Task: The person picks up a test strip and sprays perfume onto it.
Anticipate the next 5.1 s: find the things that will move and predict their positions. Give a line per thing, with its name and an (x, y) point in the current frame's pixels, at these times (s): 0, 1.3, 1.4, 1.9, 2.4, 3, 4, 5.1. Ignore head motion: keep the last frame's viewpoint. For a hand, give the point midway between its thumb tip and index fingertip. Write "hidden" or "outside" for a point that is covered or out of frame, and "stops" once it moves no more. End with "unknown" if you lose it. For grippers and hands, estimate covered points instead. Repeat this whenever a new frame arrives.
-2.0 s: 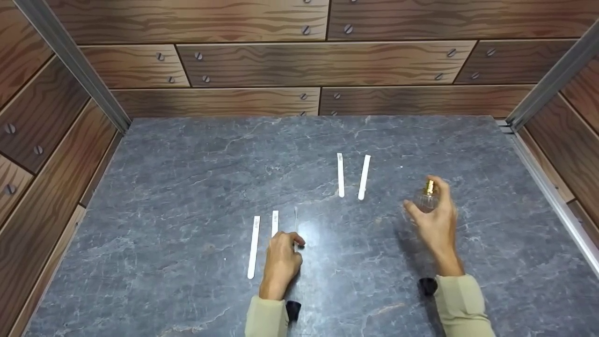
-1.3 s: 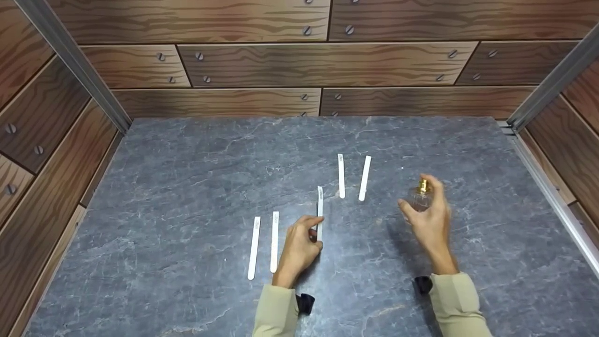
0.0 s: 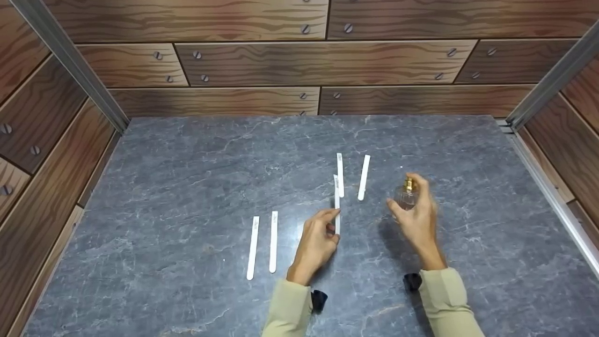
white paper test strip: (337, 205) (336, 206) (336, 206) (332, 200) (321, 191) (320, 180) stops
left hand: (345, 225) (343, 226) (343, 227) (339, 222) (333, 214) (332, 205) (331, 195) (322, 202)

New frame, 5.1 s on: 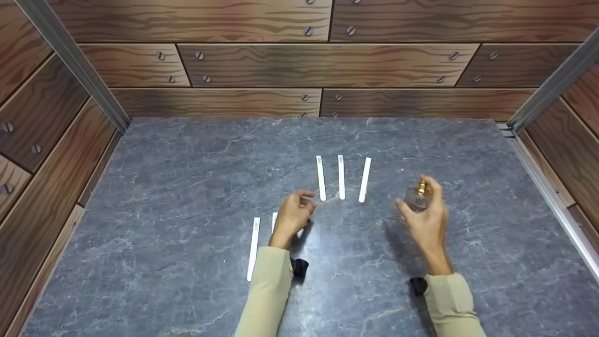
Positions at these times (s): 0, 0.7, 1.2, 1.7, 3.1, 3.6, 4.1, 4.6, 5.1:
white paper test strip: (274, 220) (274, 220) (274, 220) (274, 220) (274, 242) (280, 240) (280, 234) (294, 225) (302, 216)
left hand: (323, 204) (307, 210) (299, 219) (290, 225) (283, 247) (283, 249) (289, 255) (301, 241) (310, 234)

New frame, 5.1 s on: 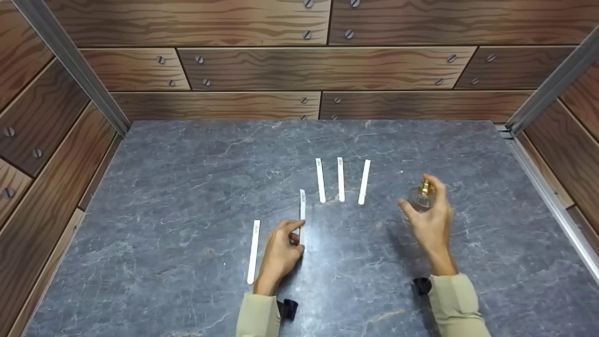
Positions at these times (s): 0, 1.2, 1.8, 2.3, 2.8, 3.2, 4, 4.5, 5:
white paper test strip: (302, 218) (331, 203) (335, 204) (333, 204) (321, 200) (308, 189) (302, 181) (298, 182) (297, 182)
left hand: (310, 237) (336, 224) (339, 224) (337, 224) (327, 219) (319, 207) (314, 200) (307, 201) (299, 199)

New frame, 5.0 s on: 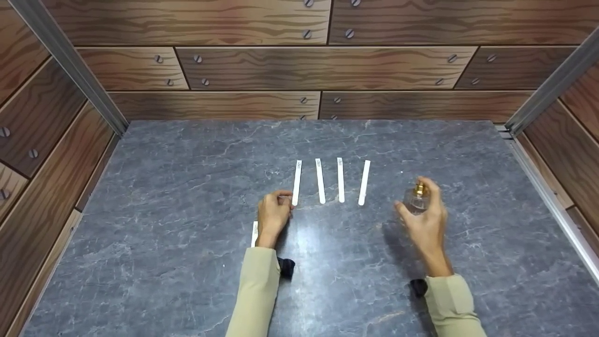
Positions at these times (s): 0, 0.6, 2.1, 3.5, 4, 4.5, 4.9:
white paper test strip: (255, 234) hidden (253, 248) (257, 249) (263, 251) (263, 241) (269, 230)
left hand: (299, 200) (294, 208) (262, 240) (258, 252) (263, 262) (269, 256) (278, 248)

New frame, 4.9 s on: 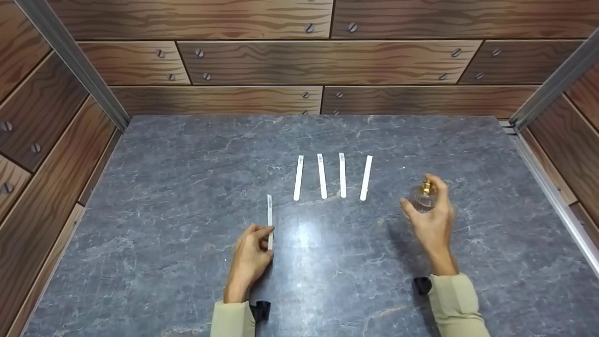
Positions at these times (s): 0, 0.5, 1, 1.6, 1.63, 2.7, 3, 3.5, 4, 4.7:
glass perfume bottle with gold sprayer: (424, 197) (422, 193) (417, 194) (415, 194) (415, 194) (412, 193) (410, 192) (410, 192) (414, 192) (400, 204)
white paper test strip: (271, 223) (281, 213) (294, 208) (310, 200) (311, 199) (327, 197) (326, 198) (325, 197) (313, 195) (284, 181)
left hand: (279, 242) (292, 233) (304, 227) (317, 221) (318, 221) (332, 218) (332, 219) (331, 218) (320, 216) (297, 201)
right hand: (420, 192) (418, 190) (414, 191) (411, 191) (411, 191) (408, 189) (406, 189) (406, 189) (410, 188) (404, 193)

